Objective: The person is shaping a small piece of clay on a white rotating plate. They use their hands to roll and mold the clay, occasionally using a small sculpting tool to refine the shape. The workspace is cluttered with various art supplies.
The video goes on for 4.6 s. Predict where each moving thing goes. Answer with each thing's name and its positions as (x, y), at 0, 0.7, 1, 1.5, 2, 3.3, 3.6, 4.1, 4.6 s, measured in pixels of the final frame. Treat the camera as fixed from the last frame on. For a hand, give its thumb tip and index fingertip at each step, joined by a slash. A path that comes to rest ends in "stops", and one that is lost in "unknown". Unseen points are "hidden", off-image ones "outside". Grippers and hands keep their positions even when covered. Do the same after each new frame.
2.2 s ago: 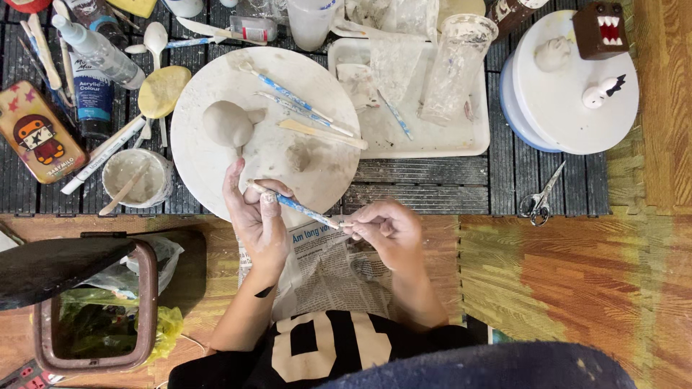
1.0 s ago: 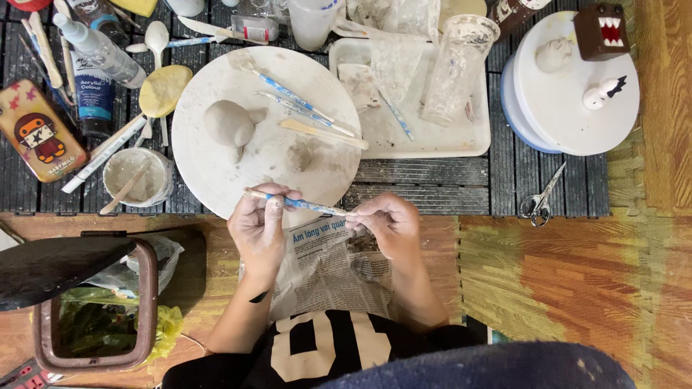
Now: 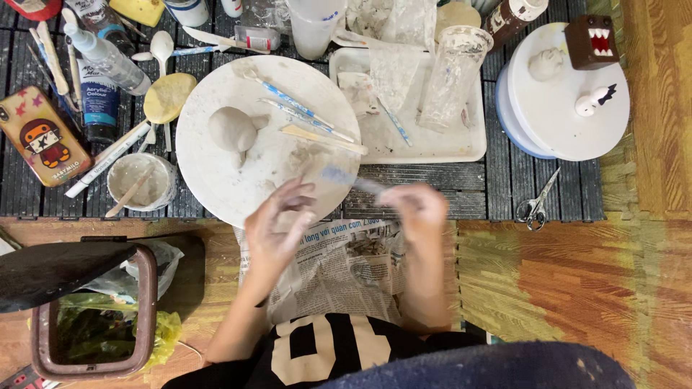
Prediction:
blue and white sculpting tool: (351, 179) (381, 133) stops
small lump of grey clay: (299, 161) (299, 161) (307, 157) (328, 170) (339, 172) (383, 177) (374, 177) (361, 184) (346, 185)
left hand: (310, 211)/(307, 197) (272, 196)/(270, 191) (283, 205)/(280, 193) (238, 172)/(195, 150) (240, 151)/(195, 100) (342, 188)/(325, 149) (325, 190)/(313, 159) (274, 182)/(266, 164) (273, 181)/(266, 178)
right hand: (392, 193)/(392, 193) (341, 166)/(348, 149) (301, 172)/(303, 139) (325, 183)/(327, 157) (333, 176)/(328, 160) (391, 164)/(381, 168) (379, 167)/(369, 166) (376, 161)/(361, 177) (357, 172)/(346, 170)

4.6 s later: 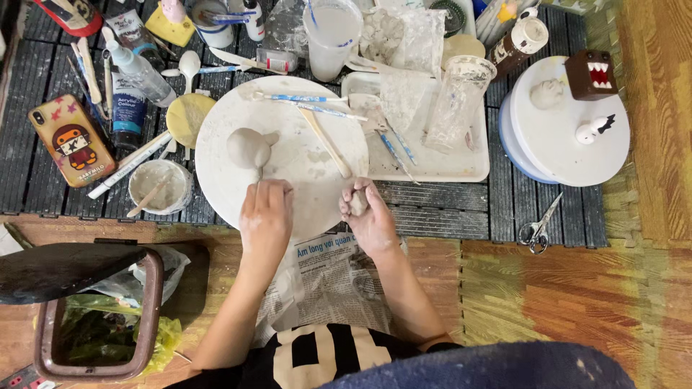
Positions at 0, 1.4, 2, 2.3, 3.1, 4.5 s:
small lump of grey clay: (358, 202) hidden hidden hidden (300, 210) (85, 218)
left hand: (289, 196)/(283, 193) (317, 204)/(309, 186) (331, 181)/(315, 163) (338, 172)/(326, 164) (296, 226)/(283, 206) (98, 214)/(68, 212)
right hand: (368, 190)/(358, 189) (414, 176)/(407, 214) (372, 186)/(367, 221) (375, 192)/(359, 227) (303, 212)/(300, 197) (308, 210)/(301, 203)

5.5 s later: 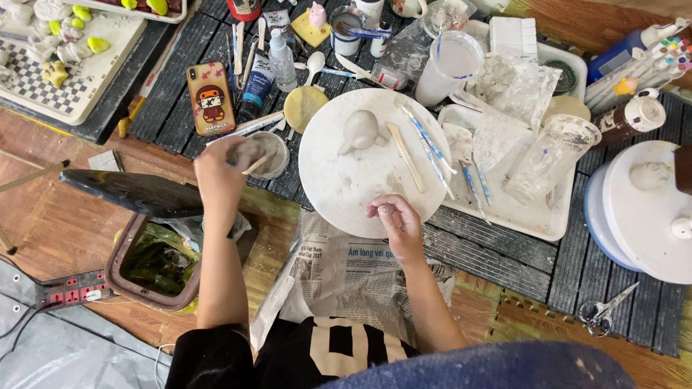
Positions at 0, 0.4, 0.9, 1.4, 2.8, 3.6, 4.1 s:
small lump of grey clay: (244, 152) (227, 142) (327, 174) (383, 186) (383, 188) stops
left hand: (251, 148)/(242, 139) (221, 144)/(214, 139) (323, 181)/(323, 163) (376, 192)/(373, 183) (377, 195)/(379, 176) (370, 192)/(375, 179) (365, 184)/(371, 167)
right hand: (379, 209)/(375, 206) (388, 203)/(382, 200) (367, 202)/(363, 183) (390, 185)/(393, 172) (377, 198)/(384, 181) (375, 195)/(385, 195) (376, 208)/(382, 177)

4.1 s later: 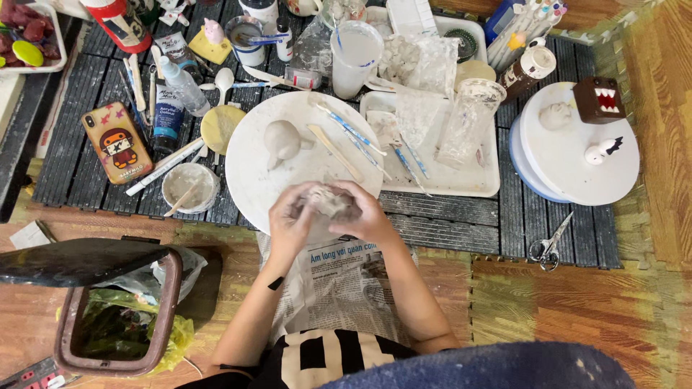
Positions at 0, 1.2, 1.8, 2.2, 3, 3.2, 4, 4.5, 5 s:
small lump of grey clay: (329, 202) (341, 203) (339, 214) (341, 221) (340, 211) (332, 202) (339, 184) (335, 189) (336, 198)
left hand: (314, 200)/(316, 182) (339, 219)/(332, 196) (333, 226)/(324, 204) (338, 237)/(329, 214) (337, 224)/(329, 203) (334, 214)/(325, 192) (331, 196)/(322, 177) (326, 197)/(318, 183) (336, 215)/(327, 205)
right hand: (332, 221)/(330, 188) (336, 210)/(336, 195) (361, 209)/(340, 198) (349, 227)/(344, 205) (343, 222)/(340, 195) (346, 213)/(337, 190) (345, 193)/(348, 177) (342, 189)/(339, 180) (317, 208)/(331, 179)

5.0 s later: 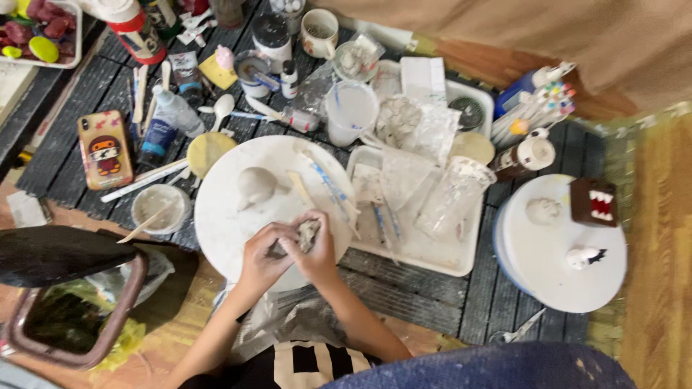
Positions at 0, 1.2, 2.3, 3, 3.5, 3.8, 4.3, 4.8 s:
small lump of grey clay: (304, 233) (308, 220) (311, 234) (312, 227) (327, 219) (319, 236) (322, 239) (311, 225)
left hand: (300, 250)/(293, 239) (256, 216)/(263, 204) (267, 225)/(277, 218) (263, 228)/(275, 220) (224, 228)/(226, 208) (226, 229)/(228, 213) (235, 227)/(234, 212) (239, 226)/(236, 212)
right hand: (284, 240)/(303, 214) (317, 206)/(315, 227) (321, 217)/(312, 227) (317, 214)/(314, 205) (311, 222)/(317, 214) (333, 218)/(323, 241) (338, 220)/(325, 239) (306, 222)/(310, 212)

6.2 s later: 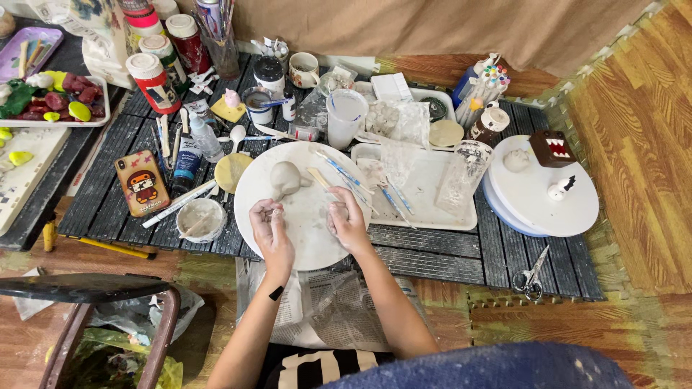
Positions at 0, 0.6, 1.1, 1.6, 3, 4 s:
small lump of grey clay: (337, 214) (336, 214) (336, 221) hidden (338, 234) (341, 218)
left hand: (277, 212)/(271, 201) (277, 214)/(271, 202) (279, 213)/(276, 204) (320, 232)/(326, 185) (321, 231)/(312, 179) (320, 198)/(331, 151)
right hand: (330, 208)/(328, 197) (327, 207)/(326, 207) (339, 202)/(334, 221) (326, 231)/(339, 184) (352, 207)/(343, 184) (359, 219)/(366, 173)

